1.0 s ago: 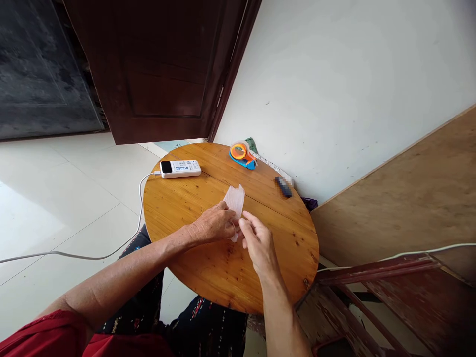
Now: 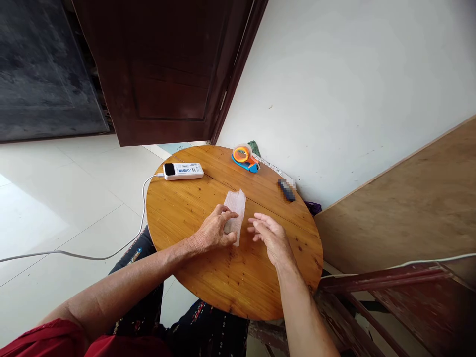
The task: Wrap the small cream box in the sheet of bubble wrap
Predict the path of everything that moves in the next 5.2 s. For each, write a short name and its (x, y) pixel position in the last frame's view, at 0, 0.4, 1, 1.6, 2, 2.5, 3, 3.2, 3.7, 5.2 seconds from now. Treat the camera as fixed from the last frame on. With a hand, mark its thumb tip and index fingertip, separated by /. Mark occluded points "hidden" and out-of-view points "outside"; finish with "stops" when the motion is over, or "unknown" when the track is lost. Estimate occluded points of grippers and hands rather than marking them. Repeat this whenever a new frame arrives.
sheet of pinkish bubble wrap: (235, 215) (236, 214) (236, 214) (232, 235) (229, 228) (232, 227) (231, 230) (232, 229) (230, 228) (231, 224)
left hand: (231, 235)/(237, 216) (230, 237)/(242, 221) (231, 231)/(226, 214) (226, 242)/(235, 227) (228, 226)/(222, 227) (230, 235)/(236, 212) (230, 226)/(230, 204) (229, 223)/(230, 205) (229, 217)/(232, 207) (226, 221)/(230, 202)
right hand: (251, 220)/(250, 213) (235, 211)/(238, 209) (236, 217)/(234, 212) (233, 244)/(231, 228) (235, 226)/(235, 233) (237, 220)/(234, 219) (236, 216)/(231, 220) (237, 216)/(231, 221) (237, 218)/(229, 218) (227, 230)/(233, 214)

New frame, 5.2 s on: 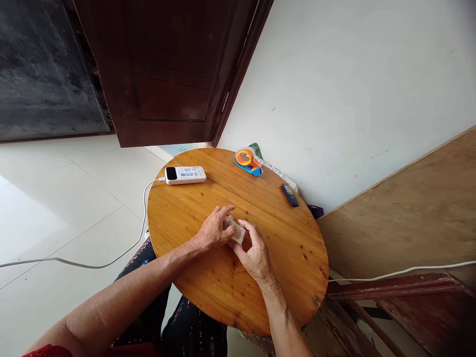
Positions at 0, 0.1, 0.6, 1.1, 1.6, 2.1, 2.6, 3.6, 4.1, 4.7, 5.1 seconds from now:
left hand: (230, 228)/(234, 207) (230, 227)/(233, 207) (230, 224)/(232, 207) (224, 216)/(225, 204) (221, 214)/(223, 204) (226, 218)/(227, 203) (232, 224)/(230, 201) (225, 226)/(230, 202) (224, 224)/(224, 203) (228, 234)/(230, 205) (235, 236)/(240, 208)
right hand: (232, 237)/(237, 220) (230, 237)/(237, 219) (232, 234)/(238, 217) (232, 235)/(233, 222) (231, 233)/(241, 215) (231, 235)/(241, 213) (234, 234)/(239, 214) (238, 237)/(242, 220) (242, 234)/(240, 224) (247, 215)/(243, 217) (260, 200)/(254, 204)

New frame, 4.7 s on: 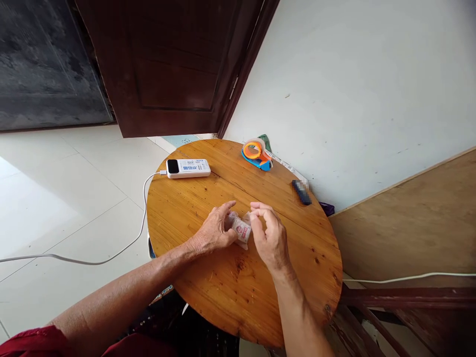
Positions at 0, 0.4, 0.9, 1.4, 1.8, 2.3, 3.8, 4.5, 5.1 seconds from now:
sheet of pinkish bubble wrap: (239, 229) (246, 228) (241, 231) (236, 239) (243, 225) (240, 229) (231, 234) (235, 239) (236, 238)
small cream box: (240, 230) (250, 239) (245, 250) (248, 247) (250, 244) (250, 244) (250, 244) (250, 244) (299, 243)
left hand: (232, 234)/(235, 202) (239, 237)/(246, 206) (239, 228)/(244, 209) (236, 217)/(243, 206) (229, 210)/(230, 195) (241, 217)/(233, 209) (228, 313)/(240, 308) (238, 271)/(238, 216) (239, 269)/(236, 218)
right hand: (254, 215)/(249, 217) (269, 198)/(262, 203) (254, 205)/(257, 197) (244, 211)/(249, 219) (264, 204)/(263, 212) (262, 205)/(253, 206) (268, 214)/(270, 205) (258, 218)/(259, 201) (298, 246)/(309, 229)

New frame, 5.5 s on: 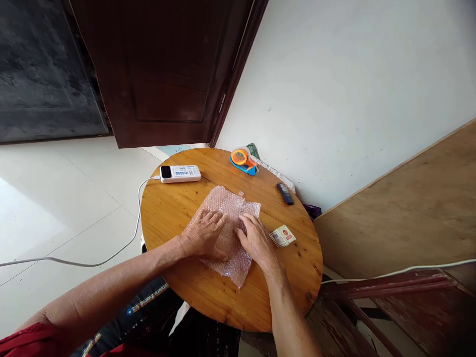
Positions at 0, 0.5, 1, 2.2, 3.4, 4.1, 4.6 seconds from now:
sheet of pinkish bubble wrap: (226, 233) (222, 233) (221, 233) (221, 232) (235, 219) (231, 218) (229, 221)
small cream box: (283, 236) (283, 236) (280, 236) (228, 228) (234, 228) stops
left hand: (226, 260)/(227, 216) (237, 297)/(240, 258) (236, 287)/(233, 262) (226, 269)/(221, 272) (222, 224)/(221, 229) (226, 223)/(233, 218) (224, 228)/(227, 231)
right hand: (238, 227)/(234, 216) (239, 226)/(237, 218) (279, 238)/(288, 229) (230, 237)/(231, 222) (249, 239)/(242, 219) (240, 230)/(242, 236) (245, 231)/(246, 233)

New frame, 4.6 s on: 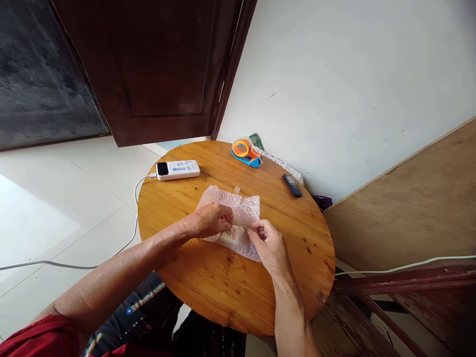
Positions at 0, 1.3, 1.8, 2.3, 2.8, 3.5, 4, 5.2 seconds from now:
sheet of pinkish bubble wrap: (232, 218) (222, 212) (233, 211) (241, 212) (244, 225) (236, 215) stops
left hand: (227, 226)/(230, 228) (202, 222)/(196, 223) (227, 224)/(220, 222) (230, 230)/(231, 233) (229, 232)/(230, 235) (232, 230)/(234, 234) (233, 235)/(236, 215) (228, 238)/(238, 227)
right hand: (250, 228)/(251, 230) (230, 240)/(222, 231) (228, 237)/(223, 221) (244, 238)/(231, 218) (261, 243)/(266, 232) (237, 225)/(239, 214) (240, 237)/(233, 210) (236, 213)/(236, 210)

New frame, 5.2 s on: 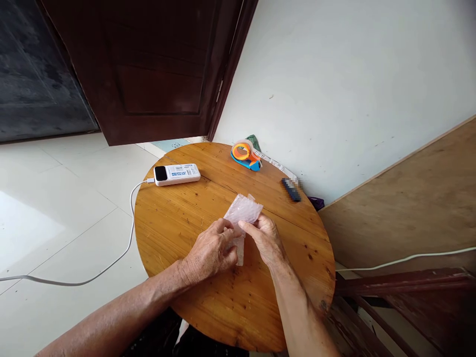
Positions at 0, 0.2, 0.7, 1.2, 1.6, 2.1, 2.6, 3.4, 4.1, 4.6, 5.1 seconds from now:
sheet of pinkish bubble wrap: (240, 223) (241, 231) (232, 253) (235, 239) (235, 239) (236, 236) (232, 234) stops
small cream box: hidden hidden hidden (231, 251) (235, 246) (236, 240) (232, 236) stops
left hand: (231, 248)/(241, 235) (230, 245)/(227, 232) (226, 262)/(238, 237) (234, 239)/(226, 240) (235, 243)/(234, 211) (234, 236)/(235, 210) (232, 227)/(234, 208) (235, 240)/(234, 220) (237, 241)/(235, 230) stops
right hand: (240, 221)/(239, 218) (242, 233)/(237, 227) (241, 261)/(232, 243) (238, 237)/(237, 242) (241, 226)/(237, 226) (241, 221)/(237, 228) (242, 221)/(236, 223) (243, 228)/(234, 222) (241, 238)/(232, 234) (243, 244)/(244, 215) (243, 241)/(237, 233)

